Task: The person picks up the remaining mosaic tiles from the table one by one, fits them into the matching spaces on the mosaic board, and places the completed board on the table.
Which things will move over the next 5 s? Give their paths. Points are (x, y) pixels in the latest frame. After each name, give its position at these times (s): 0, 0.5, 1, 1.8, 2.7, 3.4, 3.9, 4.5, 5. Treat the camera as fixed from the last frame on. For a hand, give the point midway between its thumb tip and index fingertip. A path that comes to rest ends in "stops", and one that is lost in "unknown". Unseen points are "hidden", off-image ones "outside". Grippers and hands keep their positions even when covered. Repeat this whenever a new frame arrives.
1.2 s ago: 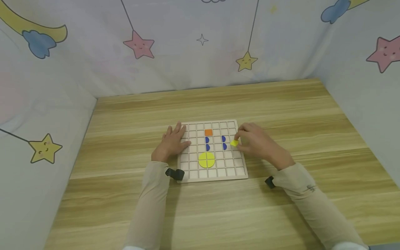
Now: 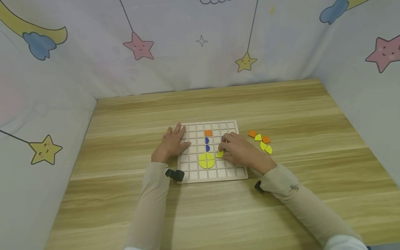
yellow quarter-circle tile: (258, 138) (258, 138) (258, 138) hidden (258, 138) (258, 136) (253, 135) (246, 138) (239, 142)
right hand: (217, 153) (217, 154) (219, 154) (236, 139) (255, 136) (253, 138) (249, 137) (242, 139) (235, 143)

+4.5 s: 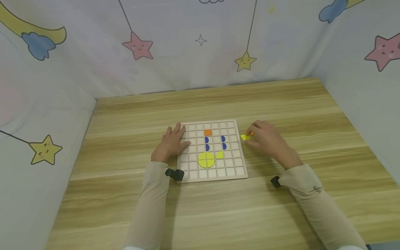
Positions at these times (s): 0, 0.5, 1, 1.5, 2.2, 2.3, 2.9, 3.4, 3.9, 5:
yellow quarter-circle tile: (246, 138) (239, 141) (232, 145) (229, 151) (227, 153) stops
right hand: (242, 139) (235, 142) (229, 146) (226, 152) (225, 155) (225, 155) (224, 154) (225, 155) (229, 150) (258, 145)

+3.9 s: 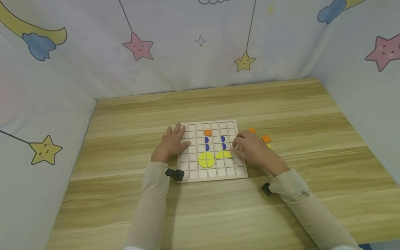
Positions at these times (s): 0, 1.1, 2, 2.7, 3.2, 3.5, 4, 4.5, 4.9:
yellow quarter-circle tile: hidden (261, 146) (258, 143) (243, 143) (234, 146) (229, 150) (223, 160) stops
right hand: (229, 150) (257, 146) (256, 144) (241, 145) (233, 148) (229, 152) (221, 160) (219, 162) (216, 162)

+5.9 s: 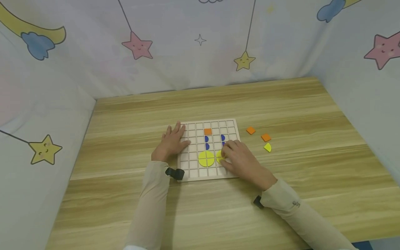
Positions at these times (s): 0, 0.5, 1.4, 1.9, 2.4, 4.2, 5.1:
yellow quarter-circle tile: (268, 147) (268, 147) (268, 147) (267, 147) (266, 144) (230, 161) (228, 161)
right hand: (219, 158) (230, 152) (264, 147) (264, 147) (262, 145) (229, 160) (230, 157)

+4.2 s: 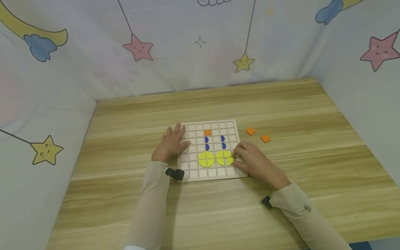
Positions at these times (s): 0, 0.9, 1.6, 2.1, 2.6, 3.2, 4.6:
orange square tile: (251, 131) (251, 131) (250, 131) (251, 131) (249, 129) (232, 127) (216, 131)
right hand: (229, 160) (229, 157) (249, 132) (249, 133) (248, 131) (231, 130) (215, 132)

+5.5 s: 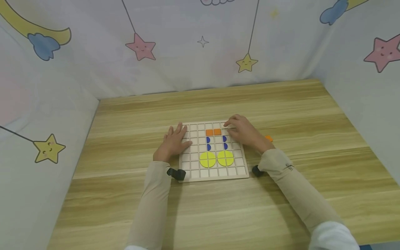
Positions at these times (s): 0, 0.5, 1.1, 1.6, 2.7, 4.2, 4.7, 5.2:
orange square tile: (269, 138) (269, 138) (269, 138) (268, 139) (266, 140) (246, 127) (241, 127) (236, 127)
right hand: (222, 129) (237, 132) (257, 135) (265, 138) (264, 140) (245, 128) (241, 128) (236, 128)

